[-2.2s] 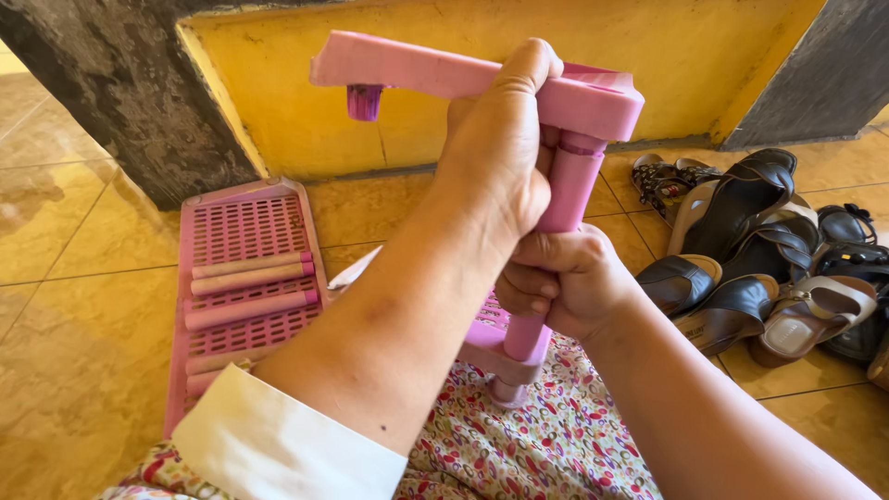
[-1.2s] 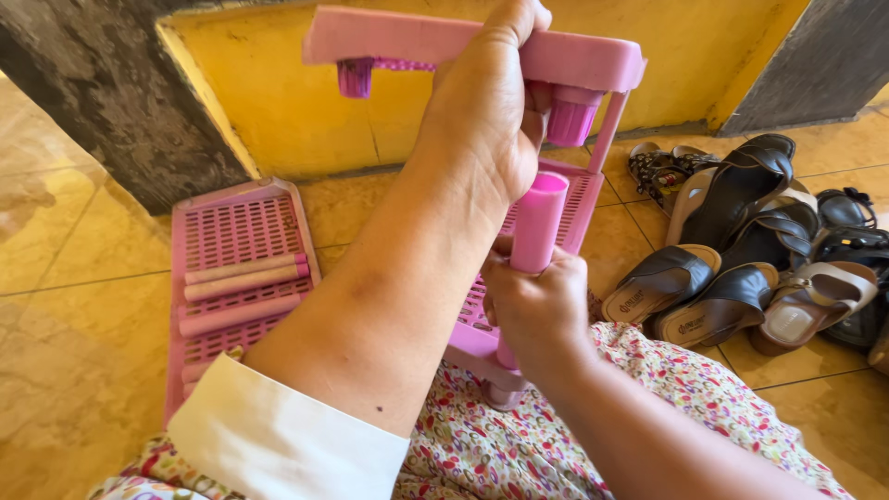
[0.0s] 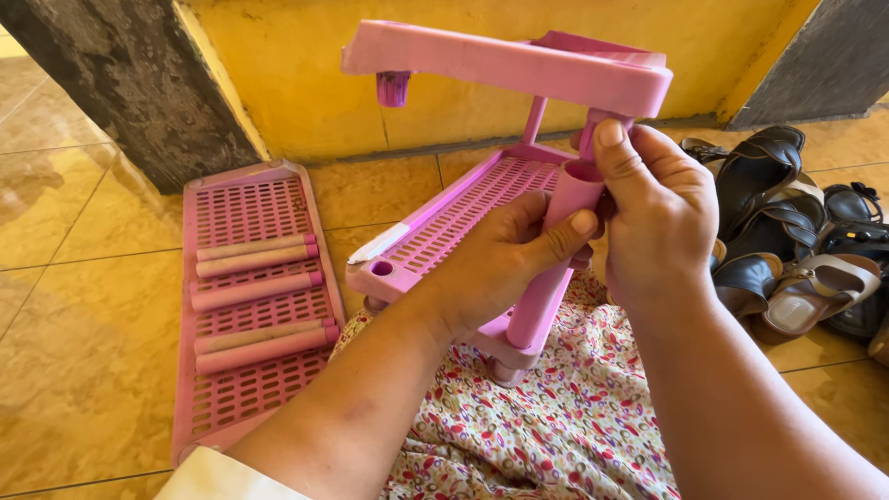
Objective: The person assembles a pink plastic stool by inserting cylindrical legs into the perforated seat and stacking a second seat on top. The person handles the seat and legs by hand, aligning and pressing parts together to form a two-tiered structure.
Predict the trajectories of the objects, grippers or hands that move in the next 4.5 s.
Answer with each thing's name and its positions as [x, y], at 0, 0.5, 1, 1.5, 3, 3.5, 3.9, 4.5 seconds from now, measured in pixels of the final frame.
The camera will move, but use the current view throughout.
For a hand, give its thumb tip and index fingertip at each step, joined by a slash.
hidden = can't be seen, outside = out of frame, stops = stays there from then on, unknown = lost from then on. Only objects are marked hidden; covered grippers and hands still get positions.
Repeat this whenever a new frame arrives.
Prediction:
pink perforated shelf with purple pegs: [514, 67] [512, 70] [530, 88] [531, 100] [518, 114] [554, 83] [559, 75] [519, 84]
pink perforated shelf with feet: [472, 222] [473, 230] [464, 225] [460, 244] [451, 258] [494, 229] [481, 212] [460, 210]
pink plastic tube leg: [554, 257] [553, 258] [532, 251] [542, 247] [227, 373] stops
pale pink tube leg with magenta tip: hidden hidden hidden hidden hidden hidden [682, 159] [667, 173]
pale pink tube leg with gray stain: [535, 121] [531, 126] hidden hidden hidden hidden [587, 140] [576, 154]
left hand: [587, 223]/[598, 223] [525, 391]/[518, 301] [537, 378]/[505, 304] [547, 385]/[507, 310] [341, 259]/[325, 275] [400, 234]/[332, 213] [390, 225]/[386, 218] [305, 203]/[332, 202]
right hand: [619, 130]/[590, 138] [527, 288]/[495, 274] [485, 233]/[497, 268] [497, 204]/[502, 224] [488, 263]/[496, 215] [554, 240]/[543, 239] [515, 234]/[511, 231] [512, 229]/[506, 241]

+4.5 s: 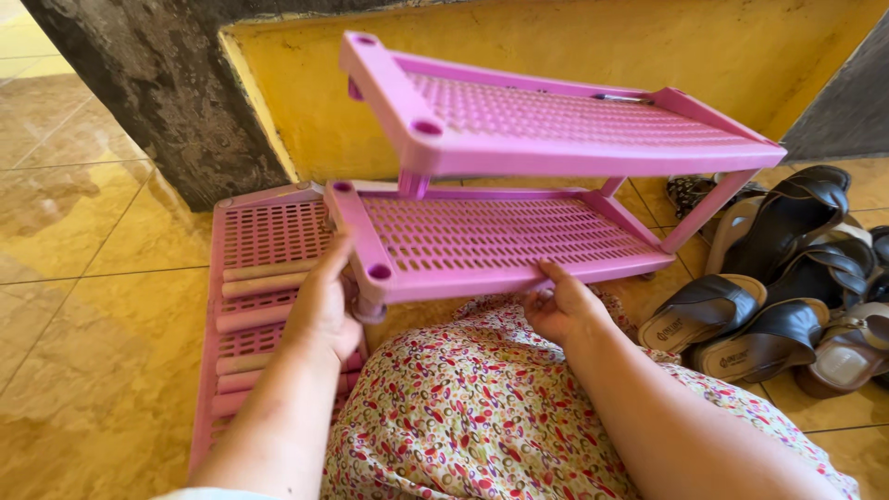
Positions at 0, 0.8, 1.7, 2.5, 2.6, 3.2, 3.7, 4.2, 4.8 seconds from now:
pink perforated shelf with purple pegs: [556, 118] [452, 124] [516, 136] [495, 146] [496, 146] [492, 149] [494, 150] [487, 152] [494, 153]
pink perforated shelf with feet: [493, 239] [459, 264] [462, 262] [428, 271] [432, 272] [427, 273] [429, 274] [421, 272] [428, 269]
pale pink tube leg with magenta tip: [708, 208] [673, 184] [688, 236] [622, 272] [628, 274] [622, 277] [624, 278] [618, 275] [626, 278]
pale pink tube leg with gray stain: [613, 186] [602, 185] [654, 236] hidden hidden hidden hidden hidden hidden
left hand: [347, 232]/[370, 230] [399, 260]/[351, 278] [460, 263]/[455, 257] [532, 321]/[506, 323] [535, 324]/[504, 325] [533, 323]/[501, 326] [531, 323]/[507, 328] [534, 323]/[518, 331] [551, 326]/[517, 327]
right hand: [543, 257]/[537, 269] [620, 260]/[640, 256] [618, 289]/[637, 284] [584, 252]/[599, 271] [592, 256]/[607, 276] [599, 250]/[603, 273] [588, 263]/[599, 283] [580, 272]/[595, 286] [592, 256]/[589, 275]

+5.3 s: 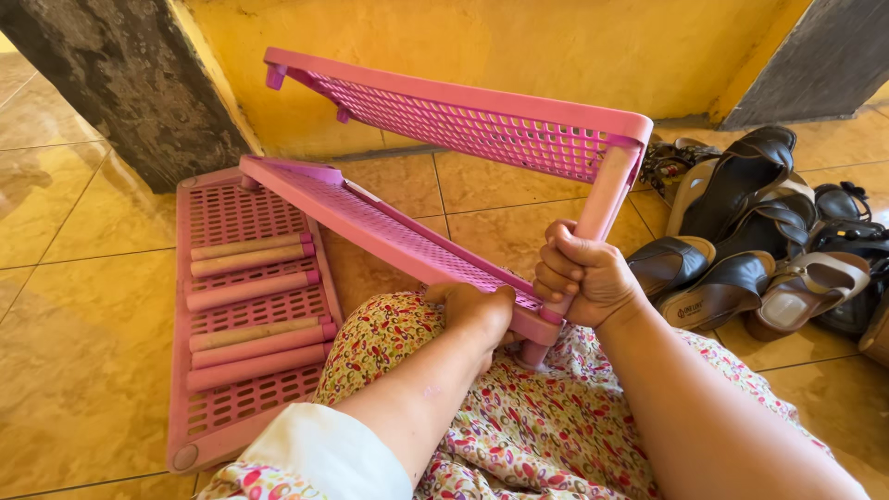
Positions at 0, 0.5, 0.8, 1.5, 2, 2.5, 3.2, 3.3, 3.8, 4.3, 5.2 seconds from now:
pink perforated shelf with purple pegs: [461, 118] [457, 111] [458, 116] [452, 117] [450, 119] [451, 115] [451, 113] [445, 104] [446, 100] [441, 106] [435, 96]
pink perforated shelf with feet: [396, 239] [385, 235] [392, 234] [393, 244] [388, 246] [386, 238] [376, 231] [372, 232] [373, 227] [367, 225] [362, 225]
pale pink tube leg with magenta tip: [586, 233] [580, 232] [586, 233] [577, 224] [579, 227] [583, 217] [582, 218] [576, 216] [574, 228] [568, 217] [568, 209]
left hand: [515, 294]/[456, 290] [504, 288]/[478, 286] [498, 284]/[470, 287] [506, 289]/[476, 294] [519, 291]/[486, 297] [504, 284]/[467, 296] [512, 207]/[468, 219] [550, 140]/[531, 179] [582, 84]/[593, 99] [570, 67]/[582, 84] [562, 53]/[582, 68]
right hand: [558, 225]/[562, 239] [548, 216]/[546, 241] [553, 215]/[569, 230] [538, 210]/[542, 223] [542, 212]/[550, 222] [547, 209]/[557, 212] [568, 196]/[566, 224] [573, 197]/[562, 227] [541, 208]/[541, 235] [592, 213]/[556, 199] [618, 161]/[554, 154]

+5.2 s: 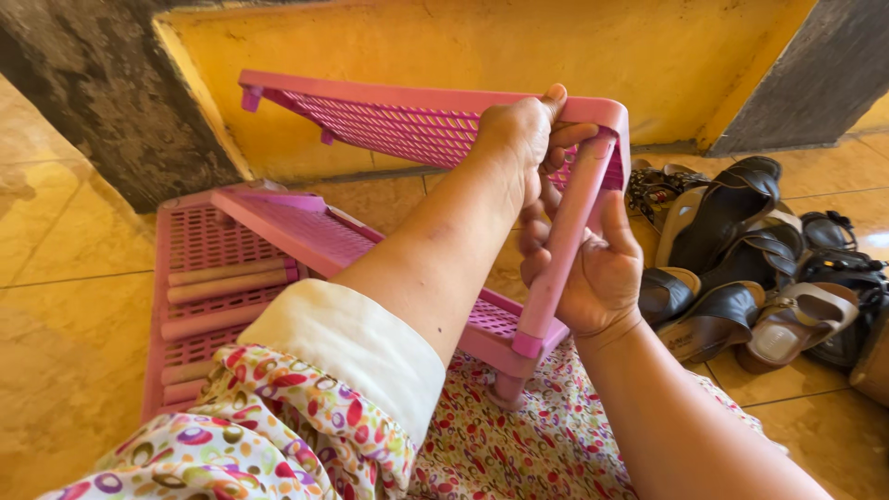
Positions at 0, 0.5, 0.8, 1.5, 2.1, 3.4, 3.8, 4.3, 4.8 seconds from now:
pink perforated shelf with purple pegs: [431, 125] [427, 128] [431, 128] [429, 134] [427, 135] [433, 132] [467, 138] stops
pink perforated shelf with feet: [354, 253] [351, 253] [349, 252] [358, 261] [359, 256] [363, 250] [382, 249] stops
pale pink tube leg with magenta tip: [563, 243] [559, 239] [553, 238] [564, 259] [555, 252] [563, 239] [590, 237] stops
pale pink tube leg with gray stain: hidden hidden [559, 302] [602, 219] [593, 221] [595, 223] [614, 229] hidden hidden
left hand: [556, 87]/[576, 102] [548, 89]/[566, 99] [548, 85]/[565, 97] [564, 113]/[579, 129] [552, 104]/[566, 109] [555, 99]/[574, 113] [581, 336]/[542, 284] [566, 347]/[541, 284] [562, 354]/[534, 279]
right hand: [612, 198]/[549, 189] [589, 199]/[549, 205] [578, 209]/[552, 210] [544, 214]/[548, 235] [550, 220]/[536, 227] [524, 237]/[535, 269] [557, 216]/[556, 251] stops

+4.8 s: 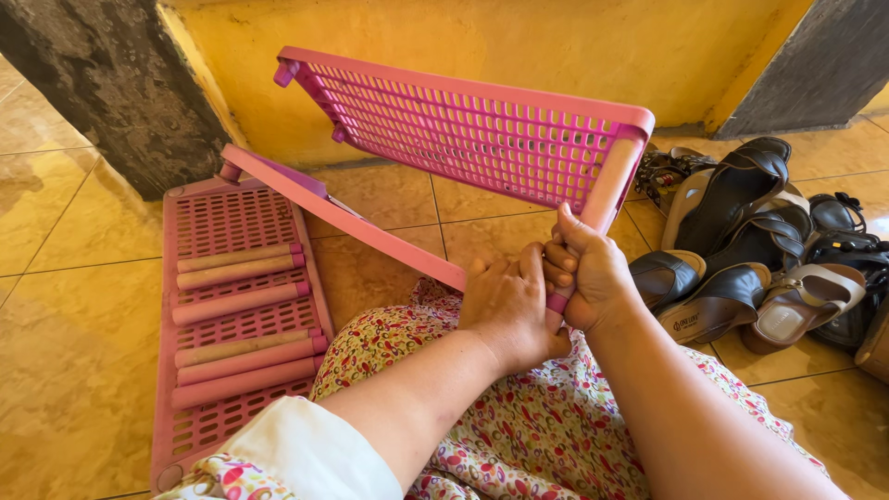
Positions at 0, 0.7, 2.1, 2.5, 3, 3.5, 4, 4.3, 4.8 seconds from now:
pink perforated shelf with purple pegs: [465, 125] [470, 129] [440, 128] [444, 135] [418, 150] [406, 154] [404, 151] [484, 125] [532, 113]
pink perforated shelf with feet: [382, 239] [386, 233] [368, 259] [393, 262] [391, 295] [379, 287] [390, 290] [471, 289] [505, 295]
pale pink tube leg with magenta tip: [593, 222] [598, 221] [537, 241] [485, 260] [272, 291] [198, 434] stops
pale pink tube leg with gray stain: hidden hidden [562, 283] [595, 257] [556, 278] [552, 276] [557, 276] [657, 151] [686, 229]
left hand: [564, 339]/[537, 264] [566, 338]/[540, 236] [602, 193]/[593, 220] [542, 187]/[546, 217] [275, 261]/[281, 266] [260, 346]/[271, 350] [342, 241]/[352, 244] [456, 100]/[470, 108] [477, 110]/[483, 104]
right hand: [562, 203]/[563, 231] [586, 200]/[577, 231] [606, 121]/[577, 122] [638, 106]/[616, 121] [599, 136]/[572, 153] [591, 134]/[564, 152] [596, 123]/[583, 145] [586, 115]/[585, 110] [686, 201]/[680, 192]

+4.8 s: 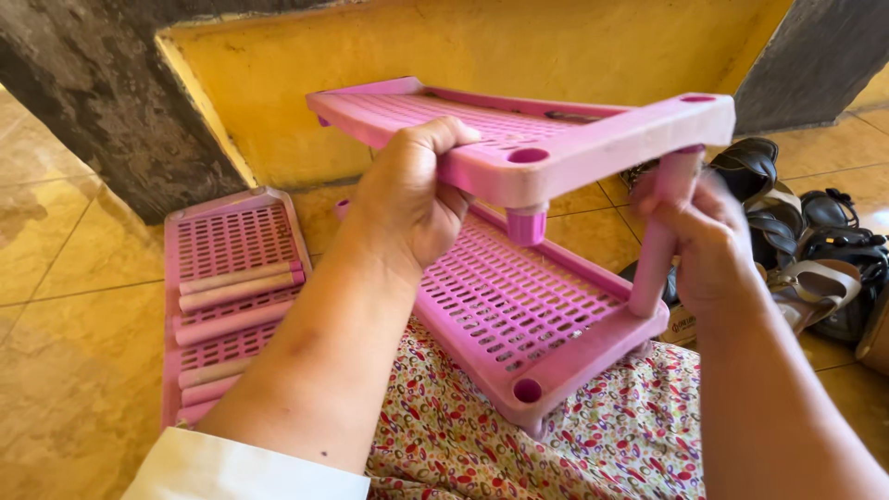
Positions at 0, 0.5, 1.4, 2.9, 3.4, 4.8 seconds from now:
pink perforated shelf with purple pegs: [514, 128] [615, 79] [456, 110] [507, 141] [492, 131] [435, 123]
pink perforated shelf with feet: [493, 299] [522, 280] [465, 328] [500, 332] [438, 280] [499, 322]
pale pink tube leg with gray stain: [663, 233] [681, 230] [526, 270] [499, 283] [503, 263] [483, 274]
left hand: [462, 126]/[469, 120] [431, 65]/[485, 67] [521, 69]/[515, 100] [426, 83]/[440, 99] [536, 237]/[506, 182] [537, 188]/[530, 203]
right hand: [662, 207]/[655, 199] [640, 190]/[660, 208] [497, 262]/[507, 257] [479, 269]/[490, 281] [653, 106]/[562, 110] [555, 123]/[505, 124]

